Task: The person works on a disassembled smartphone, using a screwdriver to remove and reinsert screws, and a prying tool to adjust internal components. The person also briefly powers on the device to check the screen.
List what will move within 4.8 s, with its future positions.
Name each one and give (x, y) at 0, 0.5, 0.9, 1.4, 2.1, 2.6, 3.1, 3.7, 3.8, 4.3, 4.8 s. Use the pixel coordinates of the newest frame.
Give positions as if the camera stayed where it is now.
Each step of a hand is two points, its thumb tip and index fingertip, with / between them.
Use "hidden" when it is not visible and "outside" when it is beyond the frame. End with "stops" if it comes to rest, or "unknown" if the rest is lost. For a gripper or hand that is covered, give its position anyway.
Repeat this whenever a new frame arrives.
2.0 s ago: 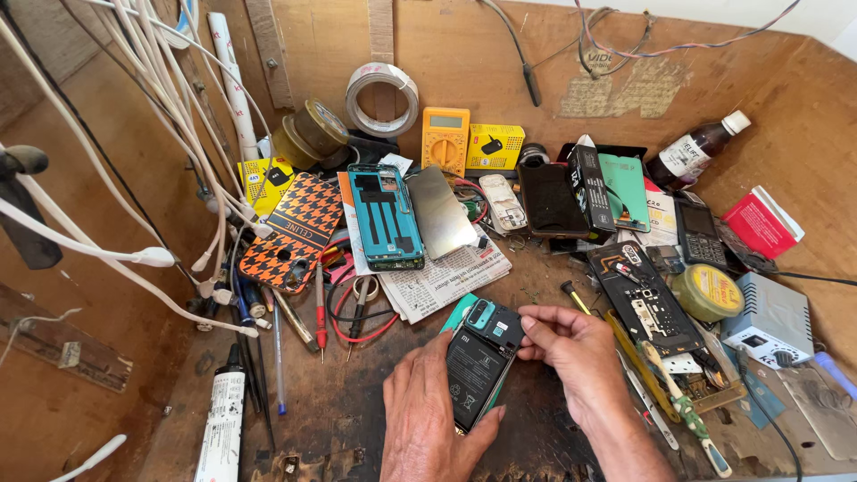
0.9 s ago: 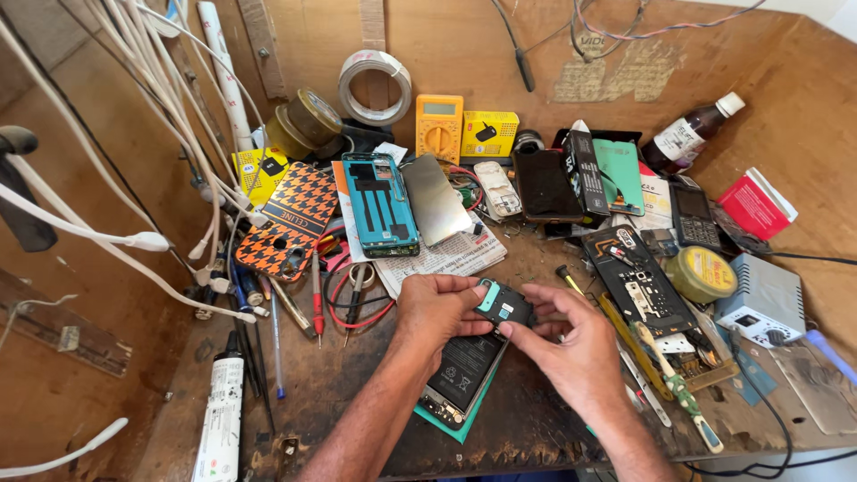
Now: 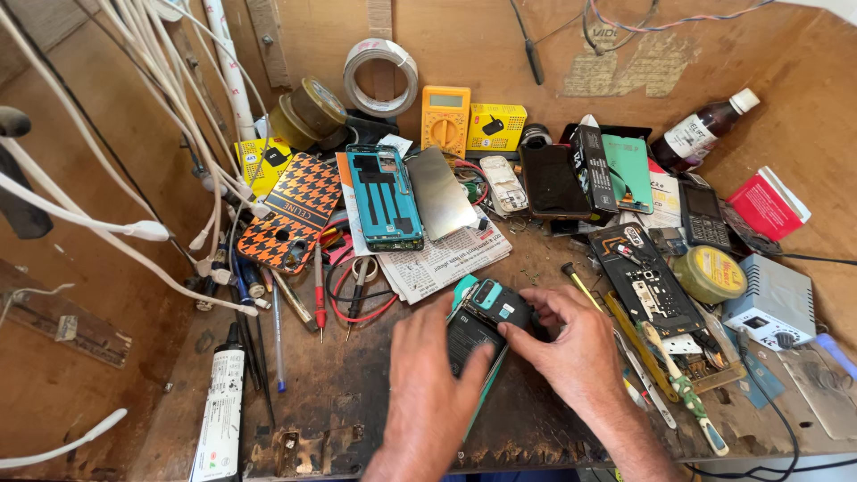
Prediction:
left hand: (486, 348)/(443, 293) (494, 388)/(445, 303) stops
right hand: (506, 332)/(525, 297) (497, 334)/(517, 300) (498, 333)/(519, 299) (497, 332)/(516, 300) (494, 330)/(516, 296) (483, 319)/(497, 288) (480, 317)/(494, 281) (489, 323)/(510, 283) (493, 329)/(511, 294) (504, 321)/(516, 298) (519, 306)/(518, 298)

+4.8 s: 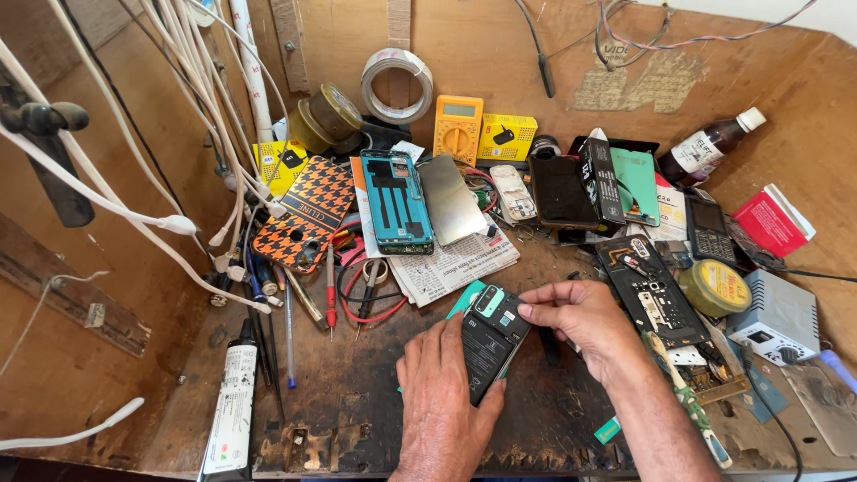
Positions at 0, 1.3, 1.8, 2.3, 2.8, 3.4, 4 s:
black motherboard cover with teal camera window: (502, 312) (503, 311) (520, 298) (548, 274) (532, 280) (529, 278) (536, 272)
left hand: (497, 391)/(452, 309) (498, 391)/(452, 309) (499, 390)/(453, 308) (496, 393)/(454, 311) (496, 390)/(454, 311) (503, 381)/(461, 304) (490, 259)/(502, 248)
right hand: (524, 310)/(523, 302) (520, 304)/(520, 303) (543, 296)/(548, 295) (565, 276)/(565, 273) (550, 290)/(546, 278) (552, 293)/(544, 282) (561, 292)/(554, 280)

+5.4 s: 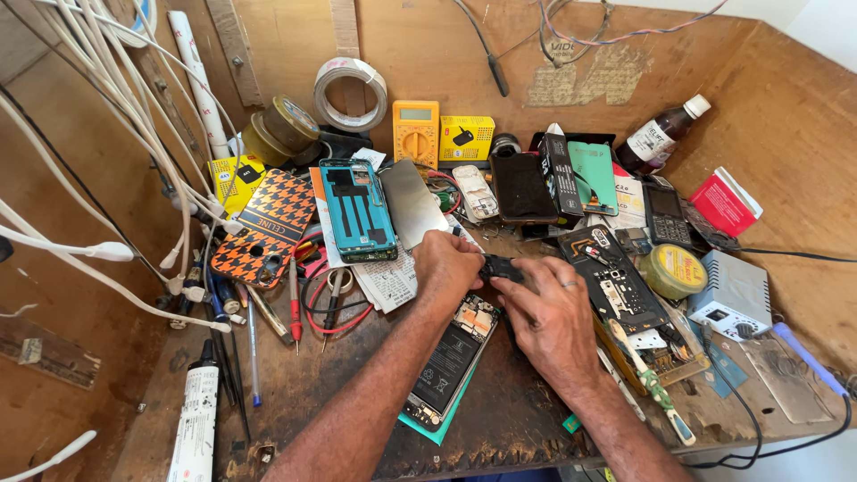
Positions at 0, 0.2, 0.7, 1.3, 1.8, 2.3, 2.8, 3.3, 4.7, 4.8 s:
right hand: (503, 303)/(498, 281) (500, 294)/(500, 276) (506, 289)/(502, 277) (501, 290)/(503, 272) (505, 295)/(497, 278) (536, 299)/(508, 272) (521, 293)/(515, 266) (518, 290)/(511, 273) (496, 292)/(518, 262) (497, 294)/(518, 265)

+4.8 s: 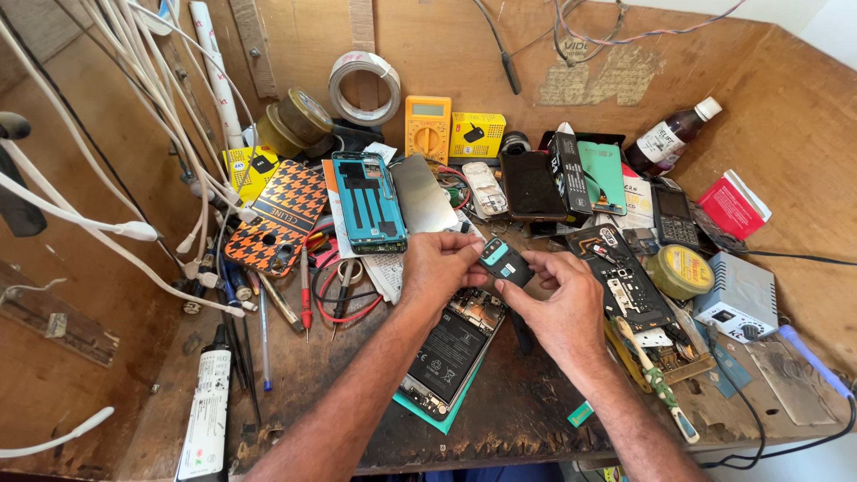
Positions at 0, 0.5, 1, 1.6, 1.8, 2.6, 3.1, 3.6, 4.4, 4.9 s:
black motherboard cover with teal camera window: (506, 262) (529, 256) (537, 262) (543, 262) (544, 262) (473, 302) (472, 301) (474, 301) (472, 299) (466, 301)
left hand: (481, 244)/(483, 242) (468, 278)/(477, 252) (490, 297)/(508, 262) (481, 262)/(493, 240) (487, 231)/(497, 199) (420, 319)/(419, 293) (425, 329)/(418, 304) (464, 367)/(418, 301) (460, 381)/(418, 301) (462, 379)/(417, 299)
right hand: (504, 287)/(525, 259) (526, 280)/(544, 259) (534, 285)/(551, 267) (539, 284)/(557, 267) (541, 282)/(558, 264) (472, 327)/(490, 295) (472, 328)/(490, 294) (470, 318)/(486, 285) (456, 310)/(466, 279) (451, 318)/(453, 289)

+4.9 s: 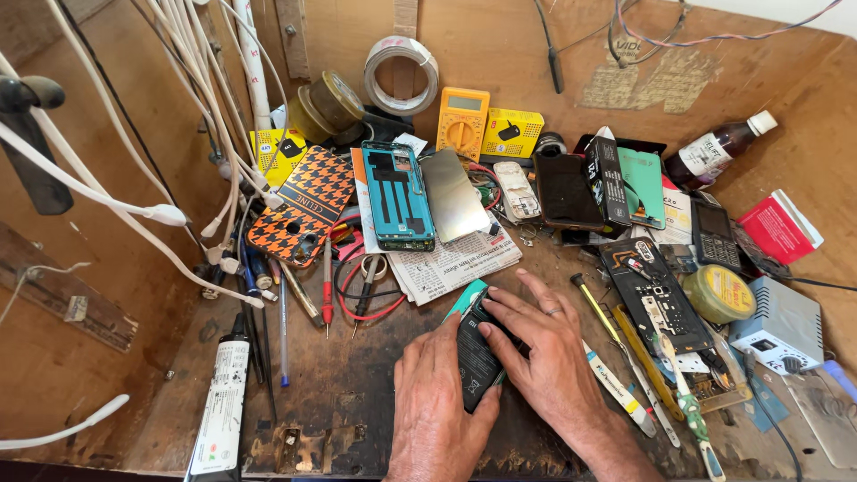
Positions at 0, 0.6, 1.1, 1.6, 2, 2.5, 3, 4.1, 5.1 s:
opened smartphone with exposed battery: (475, 359) (480, 356) (486, 355) (486, 349) (496, 356) (500, 349) (500, 349) (494, 358) (477, 354)
black motherboard cover with teal camera window: (501, 315) (500, 312) (504, 317) (508, 309) (518, 318) (523, 317) (523, 317) (512, 315) (495, 315)
left hand: (493, 397)/(451, 309) (493, 397)/(451, 306) (496, 400)/(447, 304) (495, 393)/(444, 308) (494, 407)/(467, 325) (492, 408)/(480, 332) (493, 407)/(481, 332) (492, 408)/(459, 327) (487, 396)/(446, 316)
right hand: (485, 332)/(488, 302) (497, 324)/(493, 295) (543, 317)/(544, 299) (545, 305)/(548, 287) (518, 303)/(512, 296) (529, 295)/(518, 291) (525, 294)/(515, 290) (515, 315)/(513, 296) (503, 343)/(515, 299)

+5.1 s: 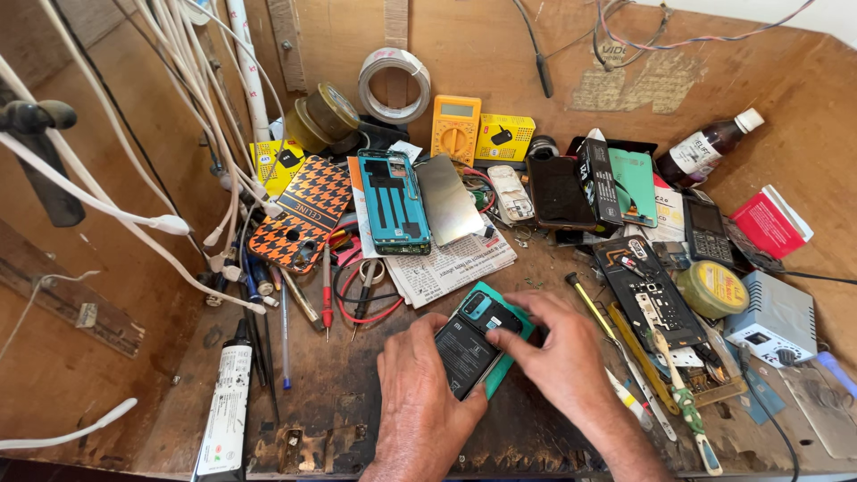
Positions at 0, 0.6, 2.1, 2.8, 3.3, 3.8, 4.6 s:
opened smartphone with exposed battery: (467, 349) (465, 348) (459, 352) (488, 365) stops
black motherboard cover with teal camera window: (490, 315) (490, 314) (559, 285) (555, 266) (509, 273) (505, 284) (505, 287)
yellow-green screwdriver with black cap: (595, 311) (595, 311) hidden hidden (592, 302) (598, 259) (574, 264)
left hand: (481, 391)/(439, 315) (483, 388)/(444, 316) (515, 339)/(482, 299) (554, 271)/(540, 274) (513, 266)/(497, 260) (505, 275)/(487, 267) (508, 277)/(487, 269)
right hand: (496, 340)/(508, 297) (488, 337)/(498, 294) (591, 291)/(576, 294) (616, 287)/(591, 294) (594, 319)/(604, 305) (589, 268)/(585, 264) (555, 263)/(551, 261)

